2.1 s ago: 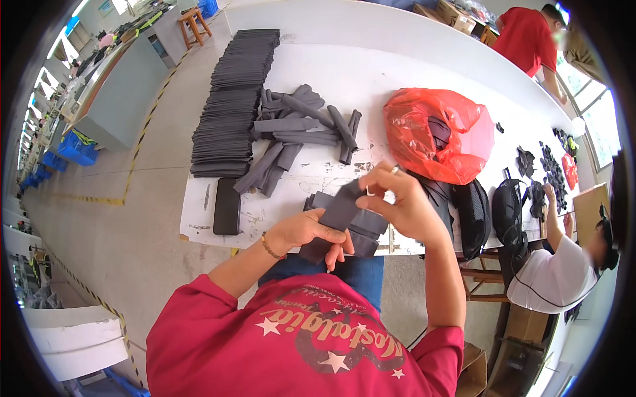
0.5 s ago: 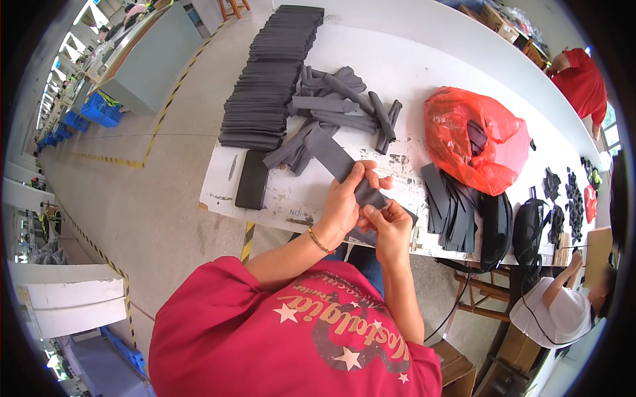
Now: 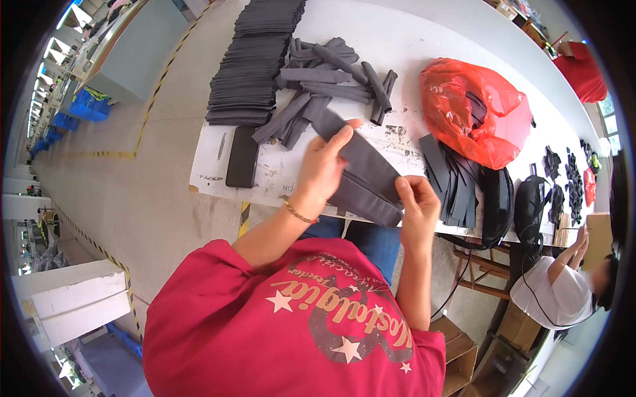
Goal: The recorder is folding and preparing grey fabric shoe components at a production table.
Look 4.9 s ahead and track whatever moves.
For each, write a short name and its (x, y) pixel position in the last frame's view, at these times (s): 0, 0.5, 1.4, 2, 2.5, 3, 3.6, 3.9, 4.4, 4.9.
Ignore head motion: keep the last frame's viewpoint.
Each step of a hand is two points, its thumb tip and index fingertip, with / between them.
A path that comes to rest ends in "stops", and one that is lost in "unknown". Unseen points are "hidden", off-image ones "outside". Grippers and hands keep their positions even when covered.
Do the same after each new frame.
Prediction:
grey fabric sleeve: (360, 157) (368, 174) stops
grey fabric sleeve: (281, 117) (281, 117) (305, 109) (338, 113) (347, 119) (325, 101) (329, 112) (319, 101) (336, 112) (335, 111)
flat black insert strip: hidden hidden (439, 154) (395, 172) (395, 157) (381, 169) (379, 163) (381, 163) hidden hidden
left hand: (349, 134)/(360, 129) (331, 160)/(326, 151) (303, 103)/(307, 102) (346, 110)/(353, 116) (358, 119)/(367, 124) (372, 122)/(383, 125) (372, 130)/(384, 137) (360, 112)/(373, 122) (377, 133)/(387, 144) (352, 104)/(371, 106)
right hand: (399, 181)/(397, 185) (400, 209)/(406, 214) (441, 168)/(445, 163) (392, 185)/(403, 160) (402, 169)/(404, 156) (375, 176)/(391, 154) (377, 178)/(383, 171) (386, 188)/(391, 183) (374, 173)/(377, 169) (378, 168)/(385, 165)

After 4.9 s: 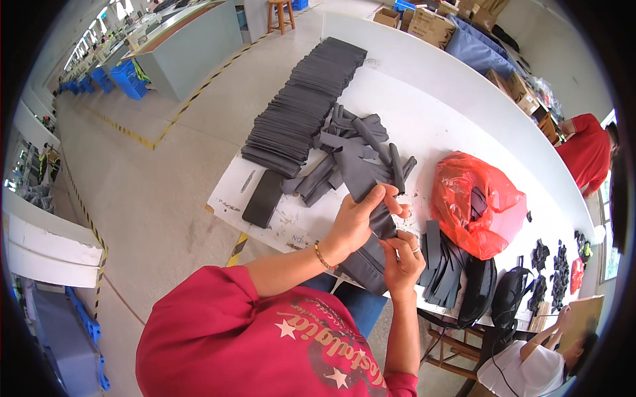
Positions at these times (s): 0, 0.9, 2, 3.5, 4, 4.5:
grey fabric sleeve: (365, 189) (368, 197) (376, 250) stops
flat black insert strip: hidden hidden (435, 244) (420, 248) (425, 250) (429, 250)
left hand: (380, 187)/(393, 192) (371, 181)/(390, 184) (363, 195)/(362, 192) (380, 188)/(384, 189) (386, 195)/(389, 196) (383, 189)/(387, 192)
right hand: (383, 242)/(390, 242) (393, 236)/(400, 242) (401, 266)/(403, 268) (407, 254)/(424, 239) (406, 237)/(411, 236) (414, 234)/(420, 238)

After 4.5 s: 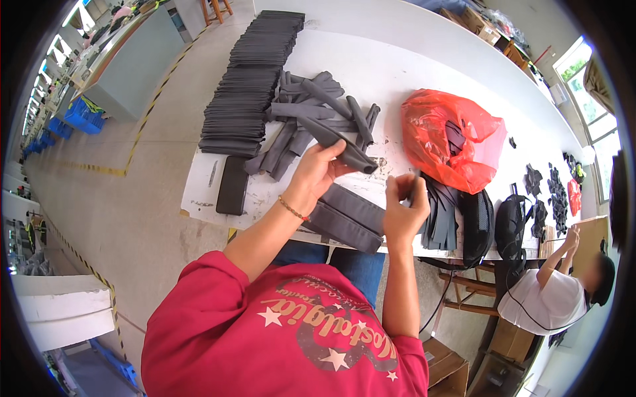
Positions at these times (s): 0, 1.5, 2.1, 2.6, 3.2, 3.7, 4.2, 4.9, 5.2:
grey fabric sleeve: (338, 145) (339, 151) (343, 153) (336, 142) (343, 145) (318, 140) (326, 149) (327, 158) (329, 158)
flat black insert strip: (410, 194) (385, 190) (384, 183) (387, 182) (393, 188) (371, 197) (370, 192) hidden hidden
left hand: (344, 142)/(350, 144) (347, 148)/(351, 145) (352, 151)/(356, 146) (356, 152)/(357, 140) (361, 158)/(361, 141) (362, 159)/(370, 156) (367, 169)/(375, 170) (347, 156)/(367, 153) (349, 158)/(369, 155)
right hand: (390, 181)/(396, 183) (387, 204)/(394, 185) (391, 194)/(394, 181) (389, 192)/(394, 173) (391, 197)/(395, 175) (369, 208)/(379, 194) (366, 204)/(372, 197) (374, 203)/(379, 201) (370, 204)/(376, 201)

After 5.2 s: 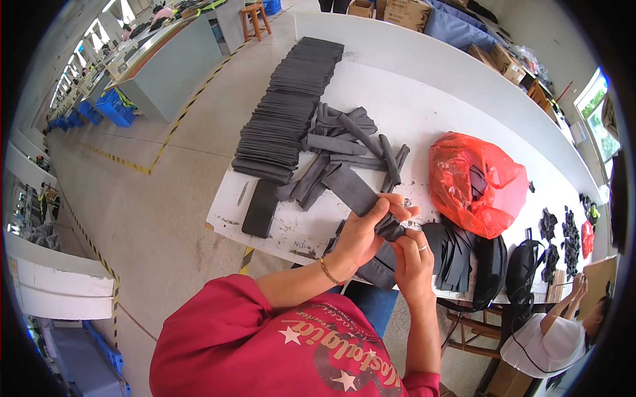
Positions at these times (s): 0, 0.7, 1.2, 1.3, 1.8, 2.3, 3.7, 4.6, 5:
grey fabric sleeve: (362, 198) (385, 217) (383, 236) (381, 244) stops
grey fabric sleeve: (358, 162) (358, 162) (358, 162) (358, 162) (358, 162) (366, 175) (378, 187) (381, 184) (368, 180)
flat black insert strip: hidden hidden hidden hidden (430, 241) (428, 238) (401, 226) (406, 228) (405, 223)
left hand: (380, 201)/(398, 199) (351, 182)/(361, 179) (354, 200)/(356, 200) (347, 197)/(348, 195) (356, 150)/(356, 150) (351, 172)/(348, 169) (379, 186)/(384, 187) (388, 189)/(396, 190) (390, 202)/(386, 181)
right hand: (393, 244)/(399, 243) (409, 242)/(417, 244) (418, 252)/(415, 255) (414, 255)/(411, 258) (434, 252)/(438, 251) (423, 252)/(426, 251) (406, 238)/(409, 224) (419, 243)/(418, 224) (404, 238)/(420, 219)

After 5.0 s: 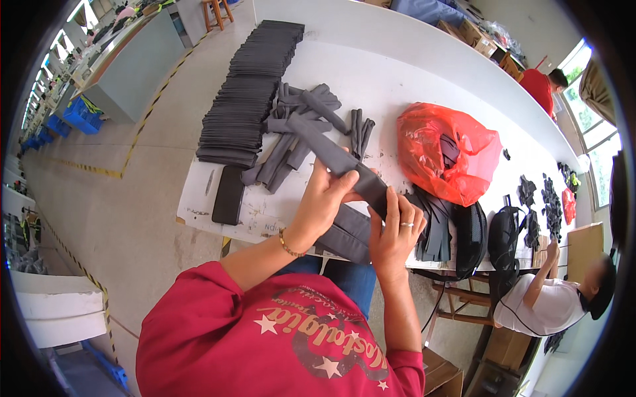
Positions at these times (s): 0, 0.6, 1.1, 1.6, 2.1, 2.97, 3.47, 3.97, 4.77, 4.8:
grey fabric sleeve: (326, 149) (308, 149) (320, 155) (323, 161) (329, 164) (352, 179) (355, 186) (352, 219) stops
left hand: (357, 174)/(352, 153) (355, 165)/(363, 173) (367, 180)/(379, 189) (345, 163)/(365, 165) (349, 161)/(370, 163) (333, 149)/(345, 149) (336, 156)/(349, 159) (320, 167)/(323, 166) (358, 136)/(355, 140) (360, 137)/(356, 140)
right hand: (376, 210)/(390, 189) (364, 215)/(373, 206) (361, 211)/(365, 206) (368, 211)/(375, 210) (362, 204)/(371, 202) (376, 208)/(383, 207) (379, 216)/(387, 210) (375, 240)/(387, 232) (401, 222)/(403, 220) (401, 222)/(402, 221)

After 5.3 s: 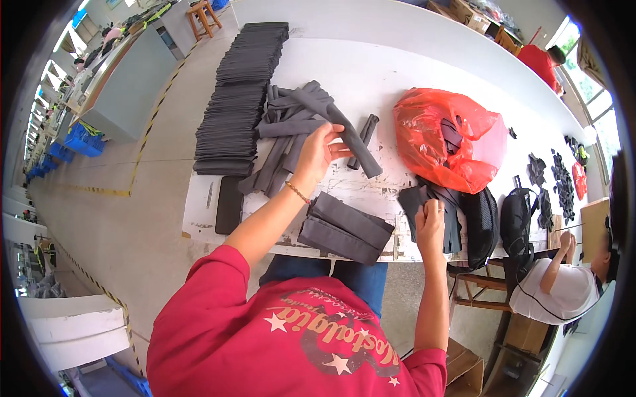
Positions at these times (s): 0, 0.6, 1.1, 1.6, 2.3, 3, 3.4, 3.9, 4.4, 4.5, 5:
grey fabric sleeve: (354, 141) (341, 153) (342, 165) (346, 169) (322, 146) (302, 150) (313, 161) (317, 167) (324, 168) (315, 162) (325, 173)
flat black insert strip: (412, 206) (380, 214) (376, 216) (384, 206) (374, 210) (361, 203) (362, 202) (364, 205) (365, 208) (365, 209) hidden
left hand: (339, 130)/(341, 128) (338, 147)/(346, 137) (351, 167)/(358, 160) (351, 173)/(364, 159) (372, 179)/(381, 160) (352, 168)/(358, 176) (358, 177)/(365, 184) (337, 161)/(352, 171) (331, 148)/(349, 158) (324, 140)/(340, 148) (337, 163)/(357, 167)
right hand: (420, 211)/(425, 210) (375, 228)/(388, 201) (376, 229)/(381, 205) (388, 219)/(392, 200) (368, 212)/(384, 189) (367, 218)/(372, 212) (364, 212)/(367, 210) (369, 219)/(374, 218) stops

